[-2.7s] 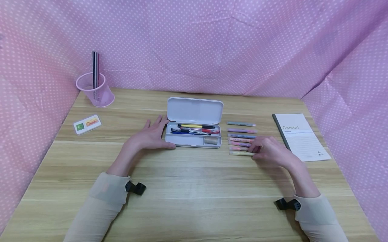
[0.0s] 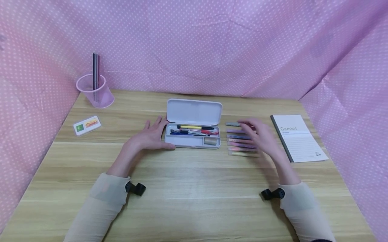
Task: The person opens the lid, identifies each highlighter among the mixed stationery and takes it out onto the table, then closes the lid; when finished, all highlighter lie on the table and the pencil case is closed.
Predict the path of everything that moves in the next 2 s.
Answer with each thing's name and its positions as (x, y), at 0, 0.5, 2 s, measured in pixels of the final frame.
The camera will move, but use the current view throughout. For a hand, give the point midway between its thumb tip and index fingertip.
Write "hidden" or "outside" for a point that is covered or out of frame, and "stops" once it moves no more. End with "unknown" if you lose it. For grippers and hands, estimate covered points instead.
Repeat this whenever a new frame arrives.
right hand: (239, 124) (220, 104) (210, 128)

